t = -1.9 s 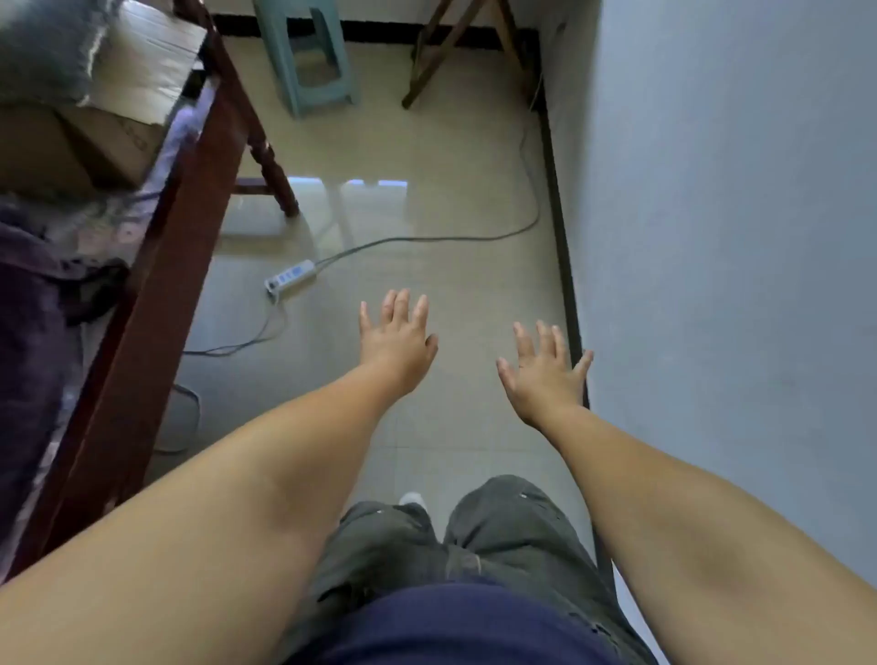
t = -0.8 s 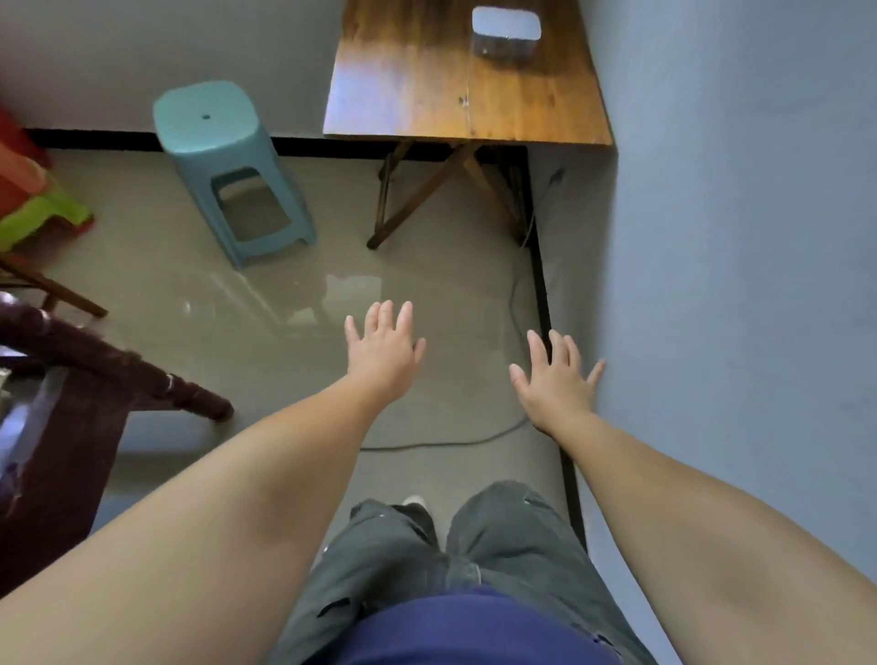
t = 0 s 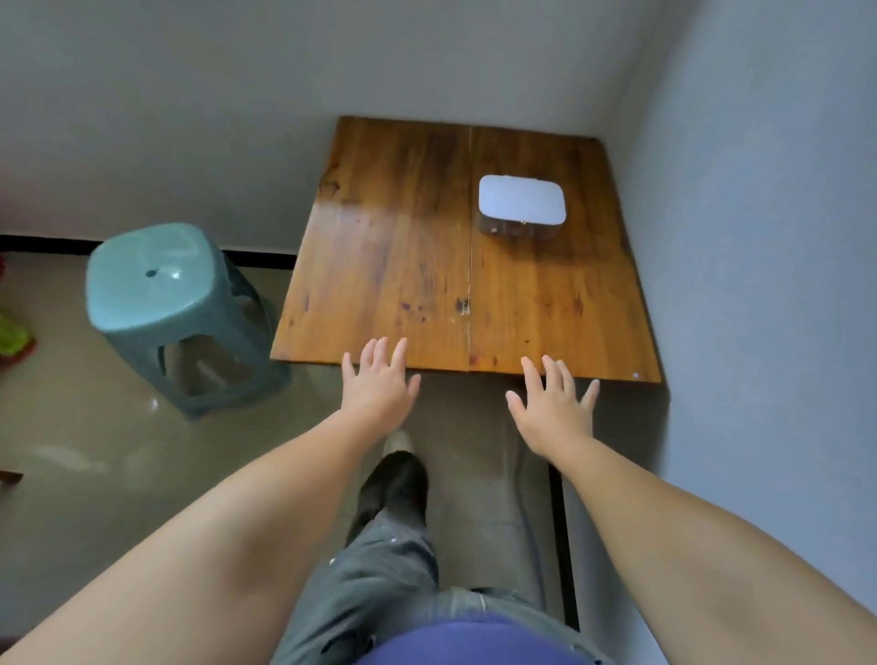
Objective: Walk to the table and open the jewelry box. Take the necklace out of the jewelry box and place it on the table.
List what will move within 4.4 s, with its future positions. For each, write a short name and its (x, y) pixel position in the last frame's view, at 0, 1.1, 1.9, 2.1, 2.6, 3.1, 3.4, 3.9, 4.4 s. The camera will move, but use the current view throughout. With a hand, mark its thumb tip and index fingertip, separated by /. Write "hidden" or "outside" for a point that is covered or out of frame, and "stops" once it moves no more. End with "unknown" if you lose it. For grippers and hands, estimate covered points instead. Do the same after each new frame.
silver necklace with pale blue pendant: hidden hidden (484, 183) (484, 183) (485, 183) (486, 183) (481, 149) (407, 237) (403, 244)
left hand: (416, 368)/(402, 334) (472, 190)/(487, 198) (469, 211)/(471, 202) (468, 213)/(468, 206) (468, 212)/(470, 203) (474, 207)/(462, 189) (468, 161)/(472, 175) (411, 236)/(394, 232) (423, 243)/(423, 238)
right hand: (513, 388)/(527, 355) (530, 210)/(528, 193) (492, 182)/(484, 187) (482, 205)/(479, 207) (481, 210)/(476, 201) (482, 180)/(477, 184) (490, 158)/(488, 158) (420, 278)/(413, 270) (410, 285)/(408, 272)

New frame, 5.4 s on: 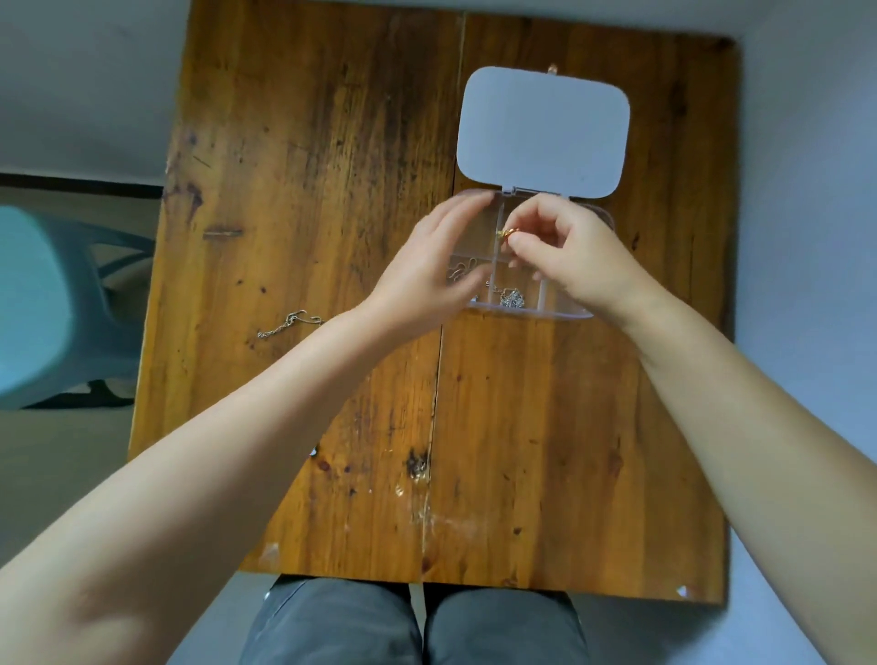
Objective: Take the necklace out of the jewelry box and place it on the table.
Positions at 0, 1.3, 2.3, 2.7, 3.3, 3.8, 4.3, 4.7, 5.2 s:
gold necklace with red pendant: (508, 236) (379, 423) stops
thin necklace with white flower pendant: (573, 250) (573, 250) (573, 272) (489, 373) (453, 408) stops
silver necklace with round white pendant: (463, 270) (463, 270) (463, 270) (463, 270) (463, 270) (463, 270) (463, 270) (462, 280) (558, 347)
left hand: (491, 265)/(494, 210) (461, 300)/(457, 275) (572, 298)/(568, 305) (445, 329)/(411, 350) (446, 328)/(439, 313) (445, 293)/(448, 276) (445, 294)/(447, 276) (443, 290)/(447, 271) (520, 323)/(501, 346)
right hand: (509, 234)/(501, 234) (596, 279)/(573, 268) (584, 262)/(570, 256) (526, 417)/(525, 405) (459, 456)/(473, 449) (479, 288)/(467, 277) (464, 309)/(459, 279) (476, 289)/(466, 286) (588, 373)/(585, 363)

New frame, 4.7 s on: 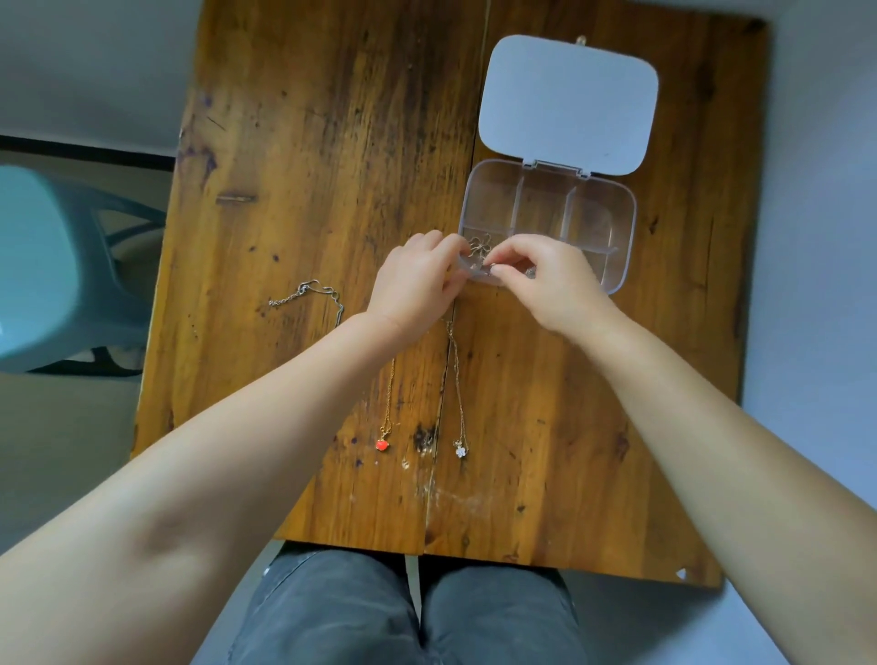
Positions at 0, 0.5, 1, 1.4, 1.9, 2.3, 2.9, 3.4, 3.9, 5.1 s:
silver necklace with round white pendant: (478, 254) (574, 325) (517, 411) (515, 400) stops
fine silver necklace with small crystal pendant: (523, 273) (523, 273) (523, 273) (523, 273) (538, 270) (554, 267) (627, 336) (678, 350) (693, 387) (705, 420)
left hand: (458, 264)/(463, 245) (538, 296)/(517, 319) (530, 360)/(517, 357) (465, 268)/(464, 254) (470, 265)/(467, 261) (493, 270)/(503, 234) (576, 278)/(577, 317) (667, 262)/(671, 310) (704, 352)/(693, 387) (711, 316)/(751, 311)
right hand: (493, 263)/(483, 260) (605, 348)/(603, 337) (510, 461)/(513, 468) (570, 269)/(542, 256) (528, 281)/(513, 278) (569, 247)/(557, 236) (655, 353)/(640, 333) (646, 382)/(612, 374) (669, 378)/(679, 316) (671, 429)/(655, 441)

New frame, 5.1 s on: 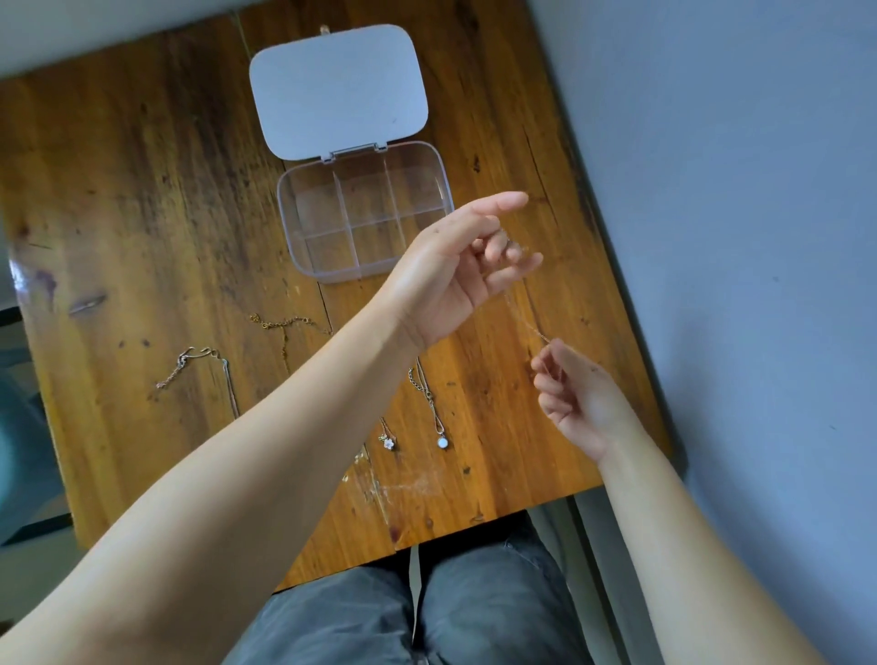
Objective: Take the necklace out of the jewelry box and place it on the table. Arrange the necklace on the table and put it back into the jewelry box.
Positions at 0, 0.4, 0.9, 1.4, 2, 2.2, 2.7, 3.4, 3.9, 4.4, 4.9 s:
silver necklace with pale blue pendant: (222, 365) (222, 365) (222, 365) (222, 365) (218, 373) (257, 274) (288, 245) (324, 210) stops
gold necklace with red pendant: (284, 336) (284, 336) (284, 336) (284, 336) (284, 336) (284, 336) (284, 336) (284, 336) (273, 384) (361, 200) (377, 200)
fine silver necklace with small crystal pendant: (529, 322) (494, 344) stops
left hand: (501, 228)/(529, 209) (444, 270)/(464, 265) (380, 317)/(394, 303) (253, 466)/(233, 458) (152, 392)/(142, 404) (200, 304)/(187, 317) (297, 200)/(296, 197) (321, 471)/(317, 450) (187, 391)/(194, 373) (276, 208)/(295, 197) (340, 203)/(356, 189)
right hand: (549, 340)/(540, 357) (529, 417)/(513, 414) (527, 395)/(519, 421) (246, 405)/(241, 412) (219, 373)/(220, 383) (272, 239)/(259, 259) (315, 176)/(307, 173) (316, 412)/(298, 408) (279, 397)/(277, 403) (385, 142)/(370, 159) (418, 208)/(390, 202)

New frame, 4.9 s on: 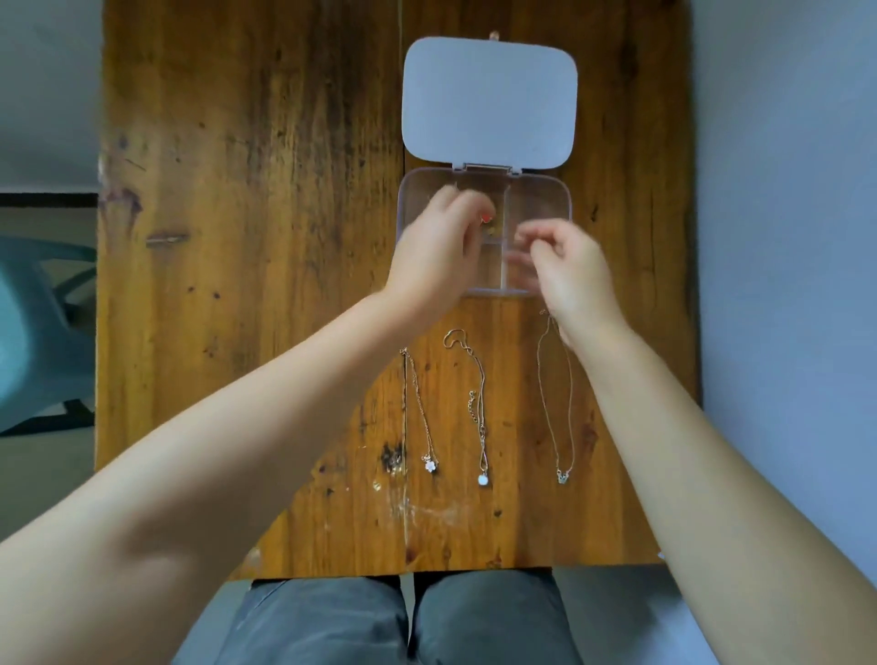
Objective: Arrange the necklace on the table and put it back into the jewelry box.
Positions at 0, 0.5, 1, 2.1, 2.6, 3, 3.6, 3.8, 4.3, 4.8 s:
thin necklace with white flower pendant: (418, 398) (418, 398) (418, 398) (418, 398) (418, 398) (418, 398) (418, 398) (418, 398) (415, 405) (500, 422)
silver necklace with round white pendant: (478, 402) (479, 404) (531, 354) (425, 266) stops
fine silver necklace with small crystal pendant: (556, 398) (556, 398) (556, 398) (556, 398) (560, 407) (537, 314) (493, 263) (485, 277) stops
left hand: (468, 223)/(485, 212) (445, 339)/(451, 329) (508, 398)/(520, 398) (533, 339)/(560, 305) (536, 337)/(544, 326) (472, 275)/(476, 284) (477, 248)/(481, 250) (463, 246)/(471, 245) (394, 341)/(400, 325) (468, 333)/(466, 329)
right hand: (537, 246)/(513, 233) (476, 471)/(485, 468) (562, 343)/(546, 340) (596, 417)/(597, 405) (568, 382)/(587, 355) (602, 351)/(585, 359) (507, 240)/(492, 245) (512, 253)/(497, 252) (418, 472)/(435, 450) (515, 466)/(519, 455)

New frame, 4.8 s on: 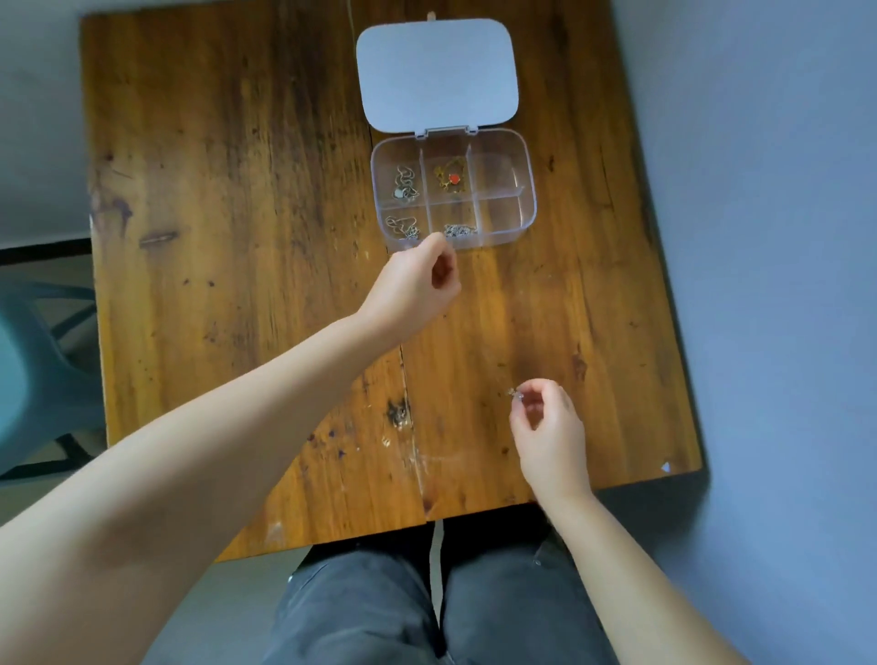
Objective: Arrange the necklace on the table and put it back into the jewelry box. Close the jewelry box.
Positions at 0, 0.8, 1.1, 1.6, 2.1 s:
thin necklace with white flower pendant: (489, 346) (640, 299) (633, 336) stops
left hand: (448, 277)/(445, 272) (600, 242)/(607, 236) (371, 136)/(368, 128) (369, 103)/(373, 84) (375, 196)/(391, 162)
right hand: (512, 399)/(514, 389) (636, 347)/(636, 341) (539, 130)/(536, 117) (524, 80)/(517, 70) (525, 184)/(511, 150)

